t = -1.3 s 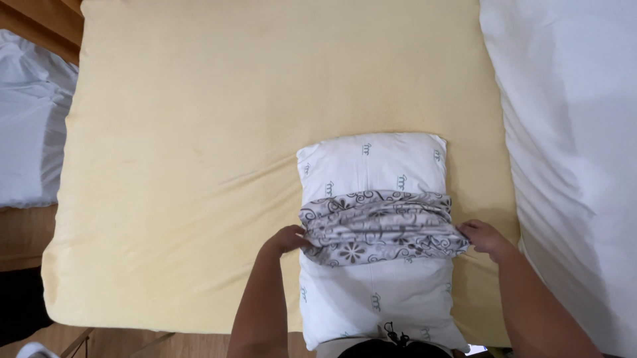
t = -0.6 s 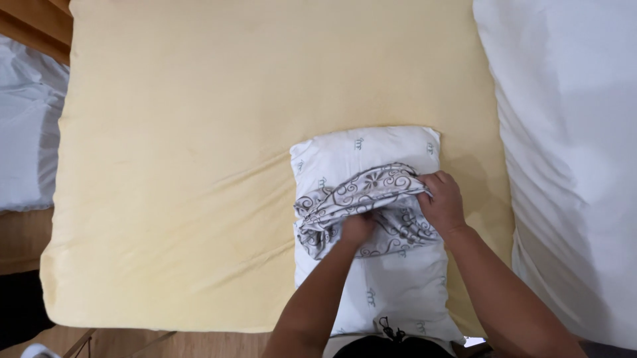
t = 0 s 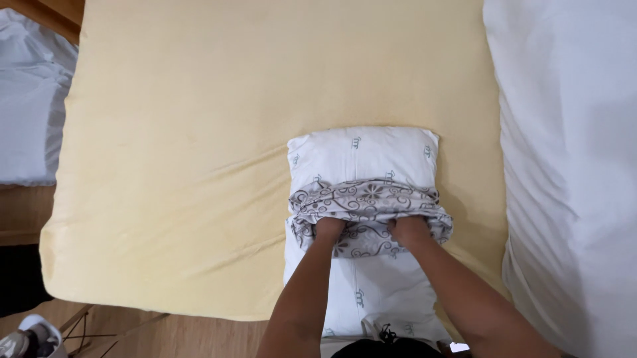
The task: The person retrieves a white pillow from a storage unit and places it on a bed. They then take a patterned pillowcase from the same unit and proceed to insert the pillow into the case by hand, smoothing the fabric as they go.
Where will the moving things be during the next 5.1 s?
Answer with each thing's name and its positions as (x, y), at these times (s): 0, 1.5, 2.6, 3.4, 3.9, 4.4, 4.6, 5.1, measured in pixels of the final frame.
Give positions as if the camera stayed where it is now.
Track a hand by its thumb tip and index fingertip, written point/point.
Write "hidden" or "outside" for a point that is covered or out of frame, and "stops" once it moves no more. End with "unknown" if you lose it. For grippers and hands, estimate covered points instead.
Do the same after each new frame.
white pillow with green logos: (364, 265) (364, 265) (373, 252) (383, 246) (387, 251) (373, 254) (377, 251) (393, 252)
gray floral patterned pillowcase: (368, 213) (382, 77) (386, 111) (390, 107) (394, 112) (383, 109) stops
left hand: (346, 214)/(343, 208) (340, 115)/(332, 91) (423, 145)/(420, 149) (397, 128)/(390, 134) (434, 118)/(429, 141) (357, 140)/(349, 124) (327, 152)/(325, 146) (314, 153)/(313, 165)
right hand: (386, 222)/(396, 210) (407, 100)/(408, 83) (418, 179)/(421, 177) (435, 158)/(447, 144) (400, 158)/(418, 137) (409, 156)/(420, 158) (403, 150)/(413, 151) (313, 160)/(315, 151)

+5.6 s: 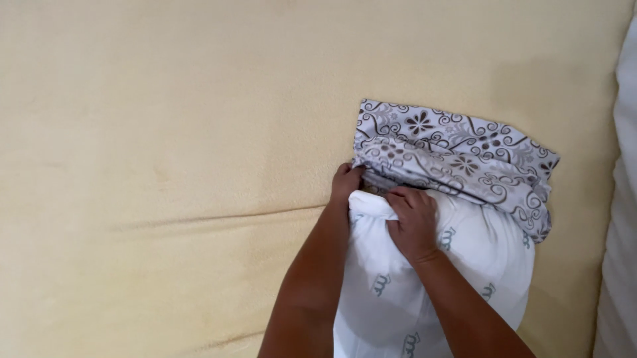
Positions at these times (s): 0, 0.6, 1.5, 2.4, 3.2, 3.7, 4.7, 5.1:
white pillow with green logos: (410, 288) (428, 287) (431, 293) (431, 299) (379, 255) (387, 267) (405, 314) (399, 297)
gray floral patterned pillowcase: (453, 161) (454, 169) (484, 174) (456, 184) (459, 202) (460, 216) (452, 215) (441, 208)
left hand: (363, 168)/(362, 169) (355, 191)/(344, 180) (394, 218)/(390, 188) (495, 223)/(501, 205) (533, 273)/(529, 270) (498, 275)/(486, 272) (380, 219)/(376, 209) (385, 259)/(378, 243)
right hand: (389, 218)/(385, 197) (382, 216)/(383, 199) (401, 200)/(409, 185) (464, 255)/(475, 240) (460, 236)/(464, 228) (494, 239)/(496, 230) (376, 253)/(377, 239) (362, 223)/(370, 203)

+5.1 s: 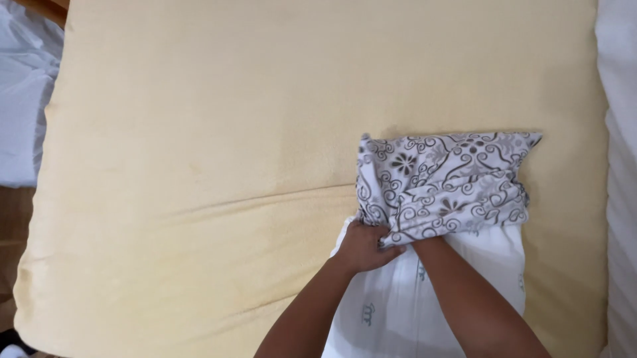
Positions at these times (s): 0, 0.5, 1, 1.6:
white pillow with green logos: (413, 278) (416, 279) (427, 260) (424, 277)
gray floral patterned pillowcase: (441, 184) (431, 177) (436, 172) (441, 185)
left hand: (393, 242)/(386, 227) (349, 189)/(351, 201) (413, 188)/(404, 173) (373, 206)/(364, 211)
right hand: (368, 210)/(375, 190) (380, 225)/(385, 209) (491, 226)/(493, 209) (464, 243)/(494, 224)

